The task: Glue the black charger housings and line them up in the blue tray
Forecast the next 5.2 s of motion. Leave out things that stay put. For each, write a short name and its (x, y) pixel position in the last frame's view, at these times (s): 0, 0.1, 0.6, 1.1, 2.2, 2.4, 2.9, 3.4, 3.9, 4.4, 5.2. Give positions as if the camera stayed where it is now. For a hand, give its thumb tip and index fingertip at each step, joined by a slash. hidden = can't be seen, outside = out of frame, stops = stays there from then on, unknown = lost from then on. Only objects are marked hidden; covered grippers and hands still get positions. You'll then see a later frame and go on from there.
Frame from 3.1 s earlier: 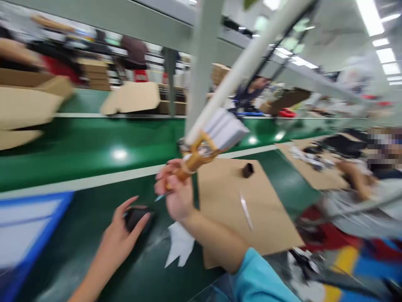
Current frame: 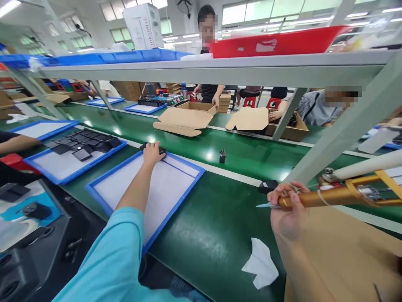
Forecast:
gold pneumatic glue dispenser: (333, 196) (336, 197) (337, 195) (329, 193) (330, 208) (332, 210) (331, 211) (334, 215) (333, 214) (332, 210) (331, 209)
black charger housing: (222, 156) (222, 156) (222, 152) (250, 230) (240, 231) (244, 232) (250, 235) (262, 238) (263, 235) (245, 231) (246, 230)
left hand: (168, 154)/(161, 142) (170, 152)/(164, 140) (222, 158)/(220, 145) (228, 231)/(246, 209) (232, 231)/(228, 216) (234, 229)/(231, 215) (238, 230)/(234, 219) (249, 232)/(246, 216) (250, 229)/(245, 214) (227, 217)/(228, 204) (233, 223)/(233, 216)
right hand: (295, 195)/(297, 185) (296, 194)/(297, 184) (298, 191)/(300, 184) (296, 191)/(296, 184) (286, 209)/(286, 196) (291, 214)/(286, 200) (292, 214)/(286, 205) (300, 221)/(288, 202) (299, 220)/(287, 203) (296, 216)/(289, 199) (295, 213)/(288, 198)

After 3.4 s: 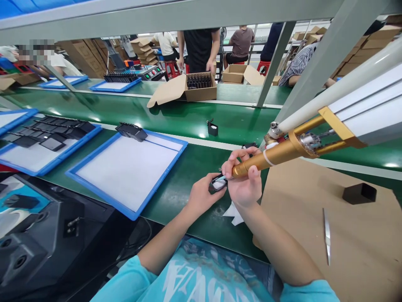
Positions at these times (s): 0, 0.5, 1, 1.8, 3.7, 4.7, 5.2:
gold pneumatic glue dispenser: (280, 154) (279, 153) (279, 151) (279, 150) (282, 148) (281, 144) (278, 150)
black charger housing: (218, 184) (218, 181) (205, 182) (208, 182) hidden (147, 137) (147, 137)
black charger housing: (213, 128) (213, 128) (213, 128) (213, 128) (155, 117) (216, 187) (212, 186)
left hand: (224, 188)/(221, 176) (225, 185)/(221, 175) (205, 180)/(208, 170) (212, 184)/(213, 179) (166, 122)/(148, 108) (210, 182)/(211, 172) (213, 190)/(209, 179)
right hand: (252, 165)/(247, 152) (252, 164)/(246, 153) (251, 161)/(247, 150) (250, 159)/(247, 150) (257, 151)/(257, 140) (254, 150)/(255, 142) (248, 159)/(248, 148)

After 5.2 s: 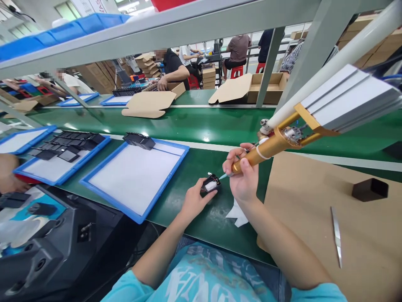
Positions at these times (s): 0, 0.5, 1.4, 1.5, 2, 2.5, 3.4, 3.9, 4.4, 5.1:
gold pneumatic glue dispenser: (271, 147) (272, 147) (271, 148) (271, 149) (271, 149) (271, 147) (272, 146) (273, 145) (278, 144) (288, 137)
black charger housing: (210, 185) (209, 180) (219, 179) (218, 180) (207, 183) (206, 180) (212, 186) (200, 187) (182, 175) (153, 142)
left hand: (215, 191)/(211, 181) (215, 187)/(212, 177) (228, 188)/(224, 174) (227, 187)/(224, 174) (211, 190)/(210, 180) (211, 179)/(214, 175) (214, 191)/(216, 183) (203, 178)/(209, 175) (189, 170)/(188, 163) (194, 147)/(191, 136)
right hand: (242, 158)/(243, 147) (243, 158)/(242, 156) (251, 161)/(242, 156) (251, 161)/(241, 155) (249, 161)/(243, 147) (248, 159)/(244, 146) (245, 157)/(244, 146) (247, 155)/(247, 144) (253, 152)/(255, 148) (265, 145)/(266, 143)

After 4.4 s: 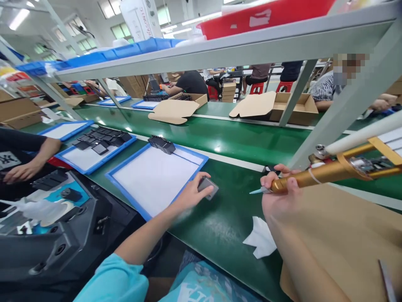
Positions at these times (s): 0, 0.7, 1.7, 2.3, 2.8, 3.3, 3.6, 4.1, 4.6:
gold pneumatic glue dispenser: (322, 174) (333, 167) (326, 167) (321, 181) stops
black charger housing: (208, 188) (177, 148) stops
black charger housing: (269, 171) (269, 171) (229, 211) (230, 211) (234, 217) (231, 202) (230, 201) (242, 204) (235, 199)
left hand: (209, 182)/(208, 174) (213, 157)/(211, 146) (229, 218)/(227, 201) (233, 220)/(229, 207) (238, 227)/(237, 212) (236, 209)/(234, 195) (235, 207)/(233, 194) (249, 213)/(245, 196) (241, 207)/(237, 194)
right hand: (289, 177)/(291, 172) (303, 171)/(302, 168) (295, 172)/(294, 168) (280, 186)/(276, 178) (282, 187)/(275, 179) (284, 188)/(275, 185) (290, 190)/(276, 178) (295, 197)/(276, 181) (297, 195)/(278, 176)

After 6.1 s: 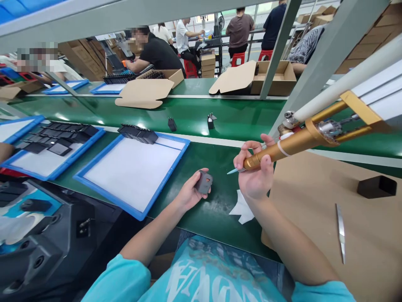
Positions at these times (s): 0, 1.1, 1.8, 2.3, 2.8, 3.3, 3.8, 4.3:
gold pneumatic glue dispenser: (293, 143) (293, 145) (298, 142) (283, 149) (284, 142) (293, 141) (294, 141) (294, 148)
black charger housing: (204, 182) (158, 138) stops
black charger housing: (171, 124) (153, 120) hidden hidden hidden (214, 191) (215, 198) (212, 194)
black charger housing: (211, 122) (211, 122) (189, 96) hidden hidden hidden hidden hidden
left hand: (202, 172)/(208, 170) (161, 119)/(150, 111) (187, 126)/(186, 116) unknown
right hand: (266, 154)/(261, 141) (269, 150)/(262, 137) (266, 148)/(262, 136) (257, 155)/(257, 141) (260, 150)/(261, 139) (261, 149)/(261, 139) (261, 149)/(261, 139) (263, 160)/(254, 148)

